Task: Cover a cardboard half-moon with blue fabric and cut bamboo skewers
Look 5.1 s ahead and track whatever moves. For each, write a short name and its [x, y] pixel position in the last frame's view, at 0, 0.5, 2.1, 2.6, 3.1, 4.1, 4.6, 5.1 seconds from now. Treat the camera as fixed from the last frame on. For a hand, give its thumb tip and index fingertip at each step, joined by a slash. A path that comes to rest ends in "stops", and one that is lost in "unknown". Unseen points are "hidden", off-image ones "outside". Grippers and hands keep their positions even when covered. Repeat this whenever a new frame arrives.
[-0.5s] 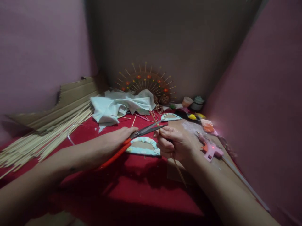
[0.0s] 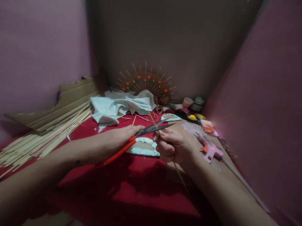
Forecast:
scissors with red and yellow handles: [135, 136] [136, 136] [135, 136] [133, 138] [122, 123] [117, 130] stops
short bamboo skewer: [177, 171] [177, 168] [178, 171] [178, 170] [176, 164] [171, 172] [169, 161] [171, 150]
bamboo skewer: [167, 148] [169, 153] [173, 163] [172, 165] [171, 158] [166, 166] [167, 160] [168, 151]
left hand: [138, 138]/[148, 131] [131, 145]/[133, 143] [134, 142]/[142, 138] [127, 145]/[132, 145] [123, 130]/[120, 129] [147, 128]/[142, 131] [137, 147]/[133, 154] unknown
right hand: [159, 134]/[156, 140] [160, 131]/[158, 136] [159, 134]/[161, 138] [158, 134]/[158, 136] [160, 129]/[158, 129] [153, 136]/[150, 136] [165, 124]/[167, 123] [169, 123]/[168, 123]

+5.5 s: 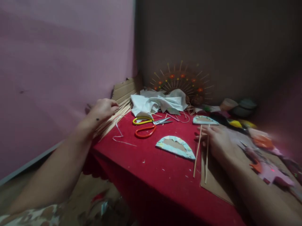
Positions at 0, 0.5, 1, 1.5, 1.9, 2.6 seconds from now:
short bamboo skewer: [207, 156] [209, 157] [205, 149] [212, 135] [211, 135] [205, 135]
bamboo skewer: hidden hidden [134, 75] [239, 91] [235, 94] [223, 102]
right hand: [203, 127]/[201, 128] [207, 126]/[206, 126] [213, 120]/[213, 121] [219, 121]/[219, 118] [216, 122]/[212, 116] [211, 128]/[208, 124]

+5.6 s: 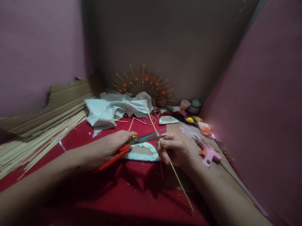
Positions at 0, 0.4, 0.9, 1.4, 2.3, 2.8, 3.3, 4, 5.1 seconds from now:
scissors with red and yellow handles: [130, 144] [132, 147] [129, 147] [125, 146] [124, 146] [124, 146] [114, 141] [103, 136] [103, 136]
short bamboo skewer: [173, 168] [174, 175] [175, 176] [170, 165] [180, 176] [178, 176] [178, 167] [175, 172] [168, 165]
bamboo skewer: [167, 156] [163, 156] [163, 156] [157, 143] [152, 143] [154, 144] [165, 144] [165, 158] [162, 158]
right hand: [161, 142]/[159, 150] [158, 148]/[156, 157] [157, 146]/[156, 156] [153, 139]/[150, 145] [152, 144]/[150, 148] [151, 141]/[149, 145] [158, 133]/[158, 137] [153, 138]/[153, 142] [161, 131]/[165, 134]

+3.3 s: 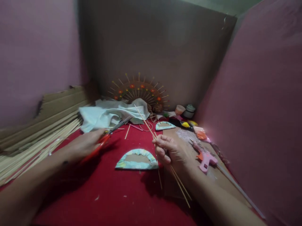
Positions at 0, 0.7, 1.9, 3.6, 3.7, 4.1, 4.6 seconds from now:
scissors with red and yellow handles: [110, 149] [99, 144] stops
short bamboo skewer: [176, 174] [174, 180] [167, 172] [159, 158] [158, 157] [158, 158] [165, 151]
bamboo skewer: [162, 151] [162, 166] [160, 165] [150, 166] stops
long bamboo skewer: hidden hidden hidden [17, 129] [54, 128] [161, 126] [166, 131]
right hand: [155, 140]/[155, 144] [150, 146]/[150, 150] [159, 138]/[162, 140] [165, 131]/[167, 132] [169, 129]/[170, 130] [171, 132]/[171, 133] [171, 132]/[171, 134]

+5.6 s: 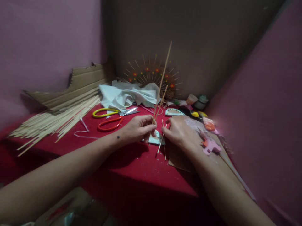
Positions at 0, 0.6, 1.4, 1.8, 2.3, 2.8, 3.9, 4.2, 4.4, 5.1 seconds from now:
short bamboo skewer: [161, 104] [164, 109] [164, 107] [167, 113] [168, 122] [170, 123] [179, 120] [172, 126] [172, 124] [171, 115]
bamboo skewer: [164, 141] [171, 144] [166, 123] [163, 112] stops
bamboo skewer: [162, 139] [162, 129] [163, 120] [167, 114] stops
long bamboo skewer: [162, 82] [163, 93] [163, 91] [174, 85] [186, 79] [184, 97] [160, 94] [148, 92] [161, 77] [178, 87]
left hand: [157, 127]/[155, 130] [156, 129]/[155, 132] [157, 128]/[155, 132] [162, 135]/[160, 138] [163, 142]/[161, 146] [162, 141]/[164, 141] [145, 108]/[152, 114] [151, 70]/[156, 85] [175, 68]/[172, 83] [175, 118]/[173, 123]
right hand: [164, 126]/[165, 125] [162, 129]/[162, 126] [166, 109]/[167, 106] [164, 123]/[159, 115] [164, 123]/[163, 122] [170, 120]/[167, 119] [178, 114]/[176, 120] [171, 122]/[169, 123] [169, 125]/[166, 125] [165, 128]/[166, 130]

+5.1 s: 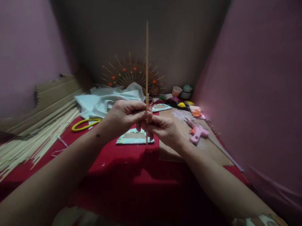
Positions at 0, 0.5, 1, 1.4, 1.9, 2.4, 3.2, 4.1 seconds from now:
short bamboo skewer: [148, 114] [148, 118] [149, 121] [149, 122] [150, 123] [153, 134] stops
long bamboo skewer: [147, 83] [151, 81] [151, 93] [152, 96] [155, 97] [156, 113] [154, 118] [155, 112]
left hand: [151, 115]/[150, 121] [150, 117]/[150, 121] [151, 115]/[151, 118] [155, 113]/[151, 120] [149, 108]/[150, 108] [99, 131]/[99, 122] [101, 128]/[96, 125] [103, 127]/[96, 125]
right hand: [144, 128]/[145, 129] [144, 129]/[141, 129] [145, 129]/[145, 133] [145, 124]/[142, 128] [148, 119]/[147, 123] [151, 117]/[153, 121] stops

